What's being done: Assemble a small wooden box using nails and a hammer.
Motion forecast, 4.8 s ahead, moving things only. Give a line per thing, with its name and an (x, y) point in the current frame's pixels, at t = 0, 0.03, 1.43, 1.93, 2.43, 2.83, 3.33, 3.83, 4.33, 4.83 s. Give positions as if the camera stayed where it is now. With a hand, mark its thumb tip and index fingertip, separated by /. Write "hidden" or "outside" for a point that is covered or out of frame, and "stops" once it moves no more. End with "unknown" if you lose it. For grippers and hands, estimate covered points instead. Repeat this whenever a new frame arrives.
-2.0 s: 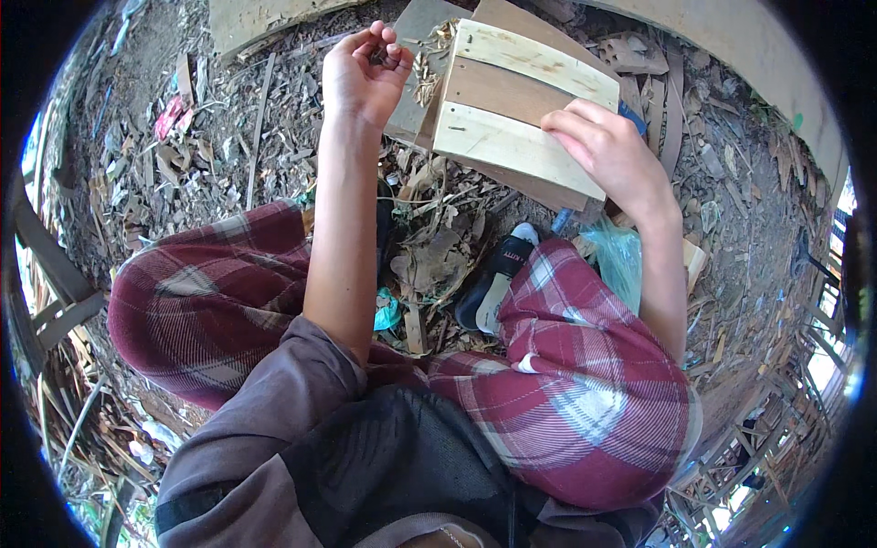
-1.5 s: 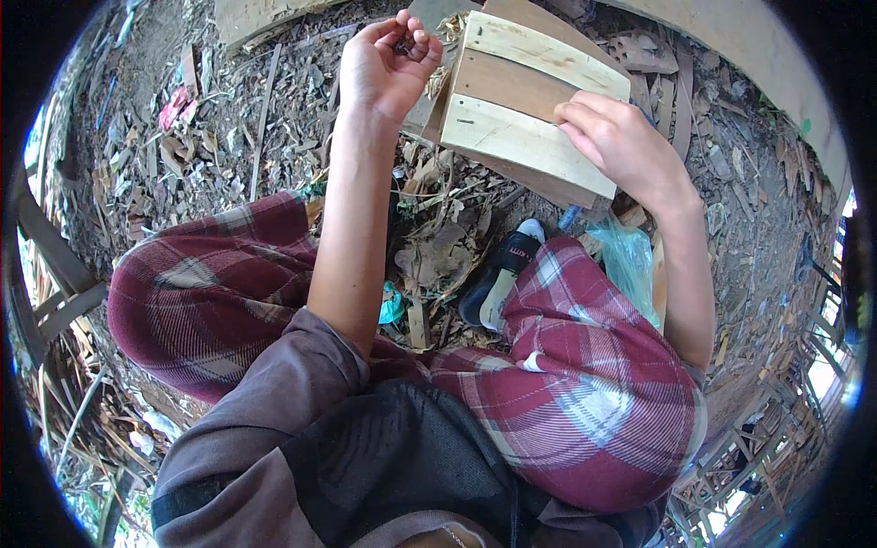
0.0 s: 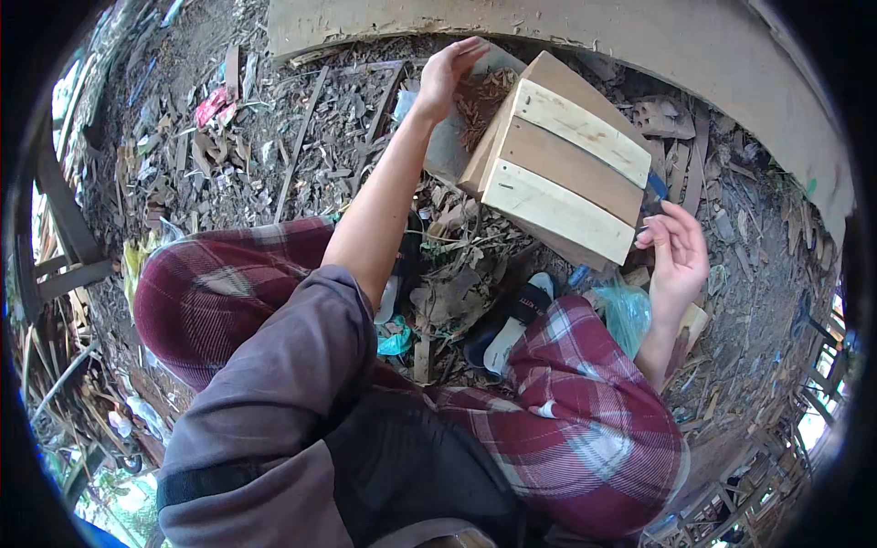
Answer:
small slatted wooden box: (565, 167) (565, 167) (584, 175) (556, 158) (557, 157) (558, 152) (554, 147) (560, 155) (553, 158) (570, 163)
single small nail: hidden hidden (566, 146) hidden hidden hidden hidden hidden hidden (648, 143)
left hand: (458, 45)/(480, 38) (456, 45)/(479, 37) (566, 135)/(555, 125) (546, 92)/(534, 78) (618, 114)/(607, 109) (630, 119)/(624, 116) (628, 121)/(618, 111) (636, 126)/(629, 120) (632, 127)/(624, 118) (656, 138)/(656, 125)
right hand: (654, 223)/(661, 205) (657, 223)/(665, 205) (631, 213)/(661, 198) (599, 212)/(639, 197) (577, 249)/(635, 219) (578, 241)/(631, 219) (592, 238)/(624, 219) (582, 245)/(630, 228) (593, 245)/(631, 224) (596, 249)/(626, 222)

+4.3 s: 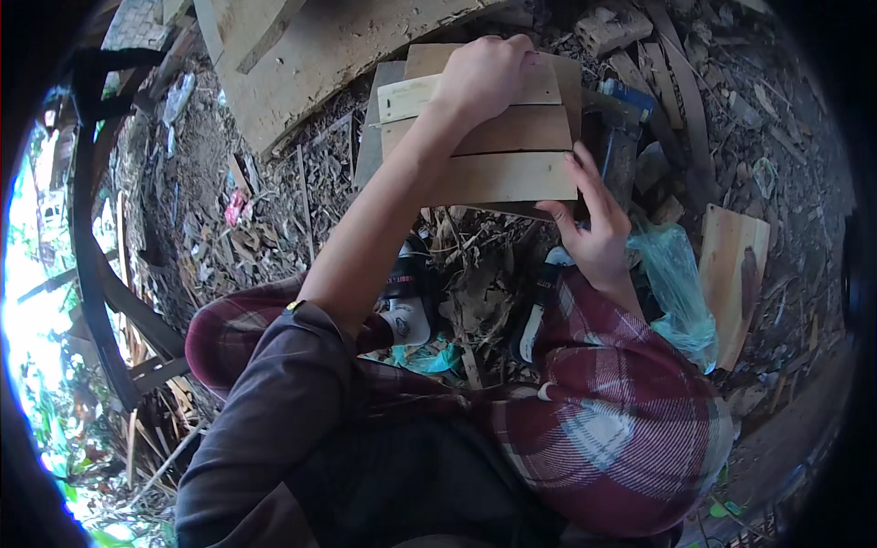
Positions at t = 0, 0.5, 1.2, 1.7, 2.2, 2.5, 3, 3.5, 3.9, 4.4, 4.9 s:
blue-handled claw hammer: (608, 153) (608, 153) (608, 153) (608, 153) (609, 157) (629, 160) (627, 117) (629, 123) (624, 127) (627, 114) (610, 129)
single small nail: hidden (544, 61) (546, 81) (550, 88) (548, 85) (545, 86) (552, 80) (557, 85) (555, 86) stops
left hand: (530, 57)/(523, 54) (547, 51)/(539, 38) (542, 83)/(548, 72) (539, 88)/(547, 75) (549, 92)/(544, 82) (544, 96)/(545, 82) (552, 90)/(551, 86) (549, 95)/(552, 84) (550, 94)/(552, 83) (536, 87)/(541, 83) (548, 85)/(544, 86)
right hand: (548, 199)/(571, 156) (553, 202)/(565, 157) (547, 201)/(556, 154) (547, 200)/(555, 154) (587, 181)/(607, 180) (623, 175)/(620, 189) (628, 153)/(618, 189) (624, 159)/(624, 201) (618, 167)/(628, 206) (624, 163)/(631, 200) (605, 170)/(623, 200)

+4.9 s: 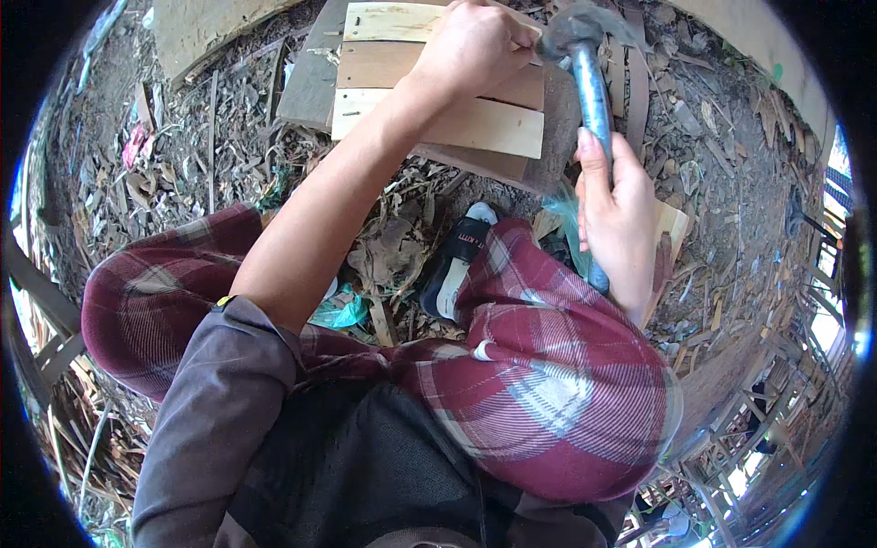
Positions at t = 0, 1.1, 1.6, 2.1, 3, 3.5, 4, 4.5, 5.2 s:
blue-handled claw hammer: (592, 101) (595, 108) (633, 93) (601, 104) (593, 98) (638, 93) (579, 95) (620, 98) (609, 94)
left hand: (534, 44)/(528, 44) (517, 43)/(515, 48) (514, 57)/(509, 50) (514, 53)/(509, 49) (502, 30)/(519, 22) (490, 20)/outside (502, 29)/(516, 25) (505, 39)/(517, 37) (498, 33)/(521, 31)
right hand: (584, 137)/(587, 167) (584, 140)/(587, 171) (620, 130)/(604, 159) (589, 136)/(593, 171) (582, 133)/(589, 159) (615, 135)/(605, 159) (573, 123)/(585, 146) (611, 138)/(601, 170) (599, 133)/(600, 167)

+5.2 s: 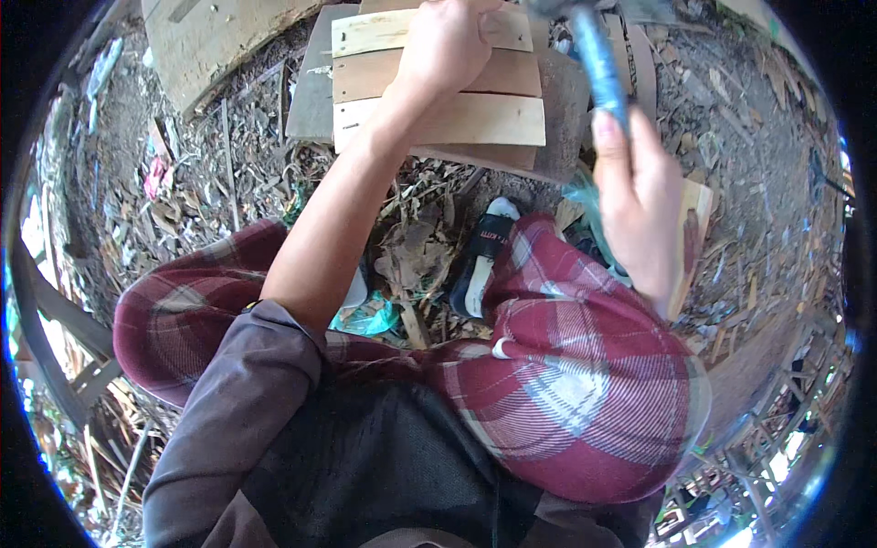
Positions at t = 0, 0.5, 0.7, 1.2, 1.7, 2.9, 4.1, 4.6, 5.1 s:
small slatted wooden box: (437, 79) (445, 75) (436, 72) (441, 73) (439, 71) (444, 69) (506, 94) (512, 88) (455, 70)
blue-handled claw hammer: (600, 71) (577, 85) (619, 80) (579, 73) (632, 87) (589, 62) (593, 94) (594, 104) (610, 113)
left hand: (486, 28)/(509, 23) (483, 25)/(491, 11) (474, 16)/(481, 6) (471, 20)/outside (469, 9)/outside (493, 19)/outside outside/(520, 6) outside/(528, 8) (539, 17)/(503, 15)
right hand: (597, 114)/(606, 149) (580, 118)/(584, 143) (617, 116)/(608, 125) (581, 102)/(586, 122) (611, 105)/(606, 120) (601, 102)/(607, 138) (543, 129)/(528, 92) (564, 114)/(538, 101) (559, 110)/(576, 117)

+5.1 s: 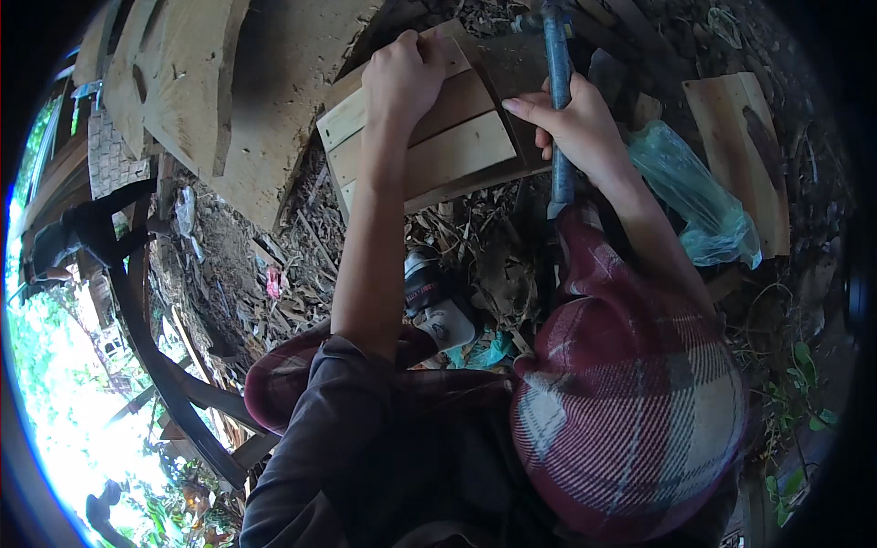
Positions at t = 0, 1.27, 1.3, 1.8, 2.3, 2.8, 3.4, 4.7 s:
blue-handled claw hammer: (559, 68) (601, 132) (595, 127) (539, 56) (540, 31) (535, 42) (533, 56) (565, 73)
left hand: (439, 35)/(420, 52) (503, 162)/(477, 98) (505, 160)/(479, 97) (509, 144)/(427, 82) (512, 141)/(428, 75) (512, 144)/(431, 82) (507, 147)/(421, 84) (306, 151)/(304, 150)
right hand: (505, 105)/(539, 94) (593, 156)/(609, 160) (590, 154)/(607, 159) (580, 95)/(591, 121) (569, 79)/(589, 109) (564, 72)/(584, 101) (555, 87)/(582, 116) (568, 116)/(581, 104)

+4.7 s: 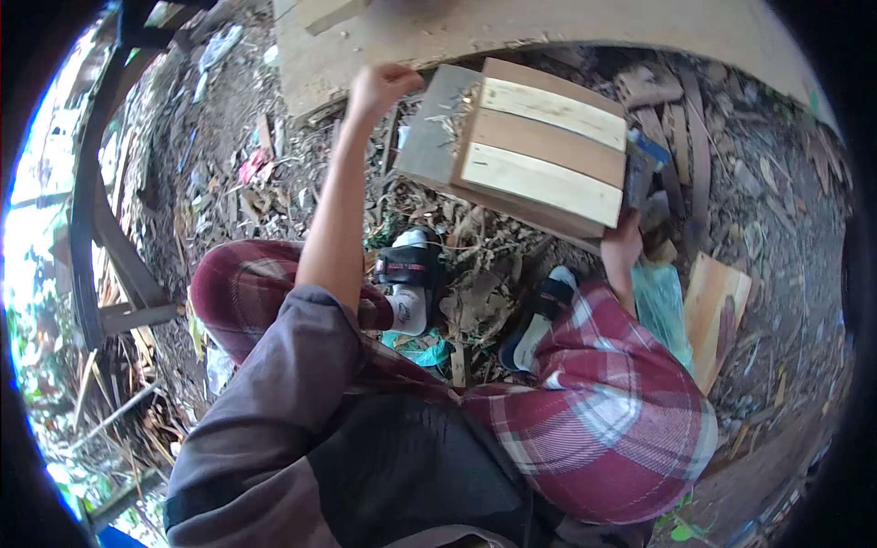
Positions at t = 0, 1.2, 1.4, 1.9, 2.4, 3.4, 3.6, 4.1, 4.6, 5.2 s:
small slatted wooden box: (543, 151) (543, 151) (543, 151) (539, 148) (529, 142) (521, 149) (522, 147) (527, 148) (527, 148) (535, 144)
blue-handled claw hammer: (634, 186) (622, 189) (621, 184) (642, 231) (635, 191) (630, 200) (625, 199) (637, 201) (637, 194) (663, 202)
single small nail: hidden (444, 72) (579, 158) (578, 142) (581, 153) (599, 180) (597, 180) (604, 184) stops
left hand: (421, 79)/(414, 77) (438, 68)/(437, 60) (575, 147)/(576, 142) (582, 150)/(578, 146) (587, 158)/(584, 150) (593, 182)/(594, 177) (588, 178)/(593, 171) (594, 185)/(601, 177) (594, 191)/(598, 178) (598, 189)/(607, 175)
right hand: (613, 215)/(627, 213) (614, 209)/(624, 212) (613, 205)/(621, 209) (602, 257)/(618, 224) (584, 222)/(618, 193) (593, 214)/(613, 200) (589, 213)/(607, 205) (599, 215)/(615, 203) (598, 213)/(617, 205) (652, 218)/(638, 219)

